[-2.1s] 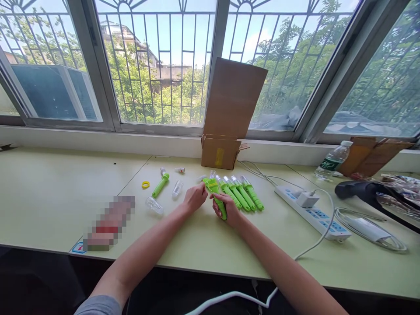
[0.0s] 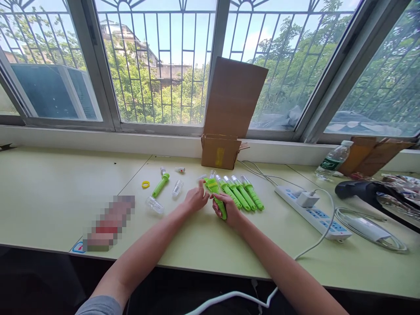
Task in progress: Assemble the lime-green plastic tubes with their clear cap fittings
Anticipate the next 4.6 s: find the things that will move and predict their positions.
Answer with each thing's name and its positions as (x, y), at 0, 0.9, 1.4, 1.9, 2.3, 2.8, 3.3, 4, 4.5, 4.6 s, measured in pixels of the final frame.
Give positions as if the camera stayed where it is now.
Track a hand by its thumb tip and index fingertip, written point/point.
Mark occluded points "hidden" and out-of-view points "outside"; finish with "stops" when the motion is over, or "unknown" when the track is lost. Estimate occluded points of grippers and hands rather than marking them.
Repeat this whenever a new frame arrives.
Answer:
left hand: (206, 192)/(205, 185) (208, 196)/(206, 197) (206, 197)/(207, 197) (207, 196)/(207, 197) (207, 197)/(207, 198) (205, 190)/(205, 186) (207, 193)/(203, 180) stops

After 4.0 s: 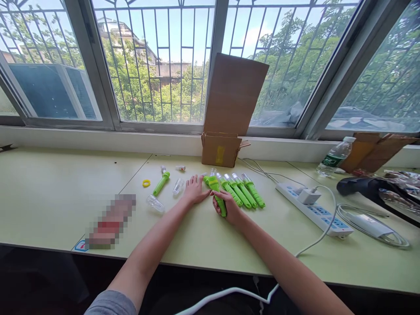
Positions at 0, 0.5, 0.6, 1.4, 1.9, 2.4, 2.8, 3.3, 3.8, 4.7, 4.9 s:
left hand: (210, 191)/(203, 177) (211, 190)/(203, 177) (211, 190)/(203, 178) (200, 184)/(202, 180) (200, 181)/(202, 178) stops

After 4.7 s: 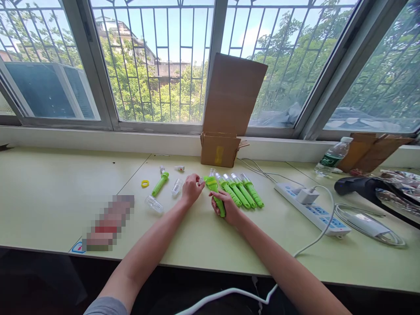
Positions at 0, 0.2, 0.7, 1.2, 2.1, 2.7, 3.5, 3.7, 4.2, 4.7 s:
lime-green tube with wide collar: (217, 197) (216, 197) (213, 190) stops
small clear insert fitting: (199, 181) (200, 180) (199, 176) (195, 173) (197, 178) (197, 178) stops
left hand: (203, 182)/(199, 183) (202, 181)/(199, 181) (203, 178)/(198, 177) (200, 175)/(194, 170) (195, 173)/(194, 170) (196, 173)/(194, 171) (196, 172)/(193, 171) (197, 174)/(194, 171) (201, 176)/(199, 174) (202, 177)/(199, 174)

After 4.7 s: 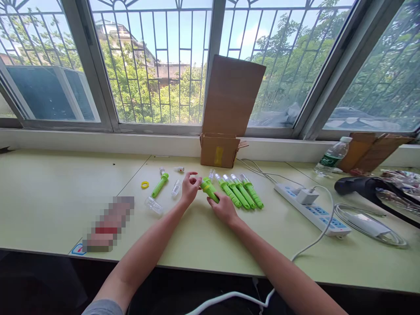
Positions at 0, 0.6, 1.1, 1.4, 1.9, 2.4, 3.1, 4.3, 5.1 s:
left hand: (202, 178)/(198, 176) (204, 179)/(198, 175) (204, 179)/(199, 176) (205, 179)/(200, 176) (205, 179)/(201, 176) (207, 180)/(203, 178) (213, 184)/(212, 187) (203, 178)/(207, 191) (204, 187)/(205, 188)

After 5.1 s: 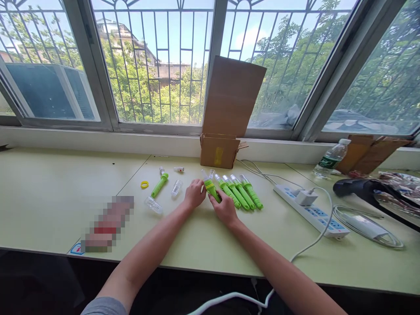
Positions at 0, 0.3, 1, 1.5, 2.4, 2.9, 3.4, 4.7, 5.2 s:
lime-green plastic tube: hidden hidden hidden hidden hidden (208, 191) (195, 180) (195, 180) (199, 180)
left hand: (204, 187)/(205, 188) (207, 193)/(208, 185) (209, 198)/(215, 189) (210, 197)/(214, 191) (213, 196)/(211, 188) (212, 198)/(207, 187) (210, 194)/(207, 189) (212, 195)/(212, 188) (213, 194)/(213, 188)

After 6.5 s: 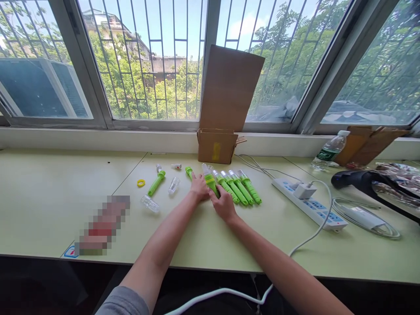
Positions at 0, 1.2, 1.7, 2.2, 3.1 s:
clear plastic cap: (205, 169) (204, 169) (190, 169) (185, 171) (190, 175)
left hand: (212, 191)/(212, 180) (200, 173)/(200, 169) (183, 168)/(185, 167) (176, 167)/(180, 166) (191, 168)/(191, 172)

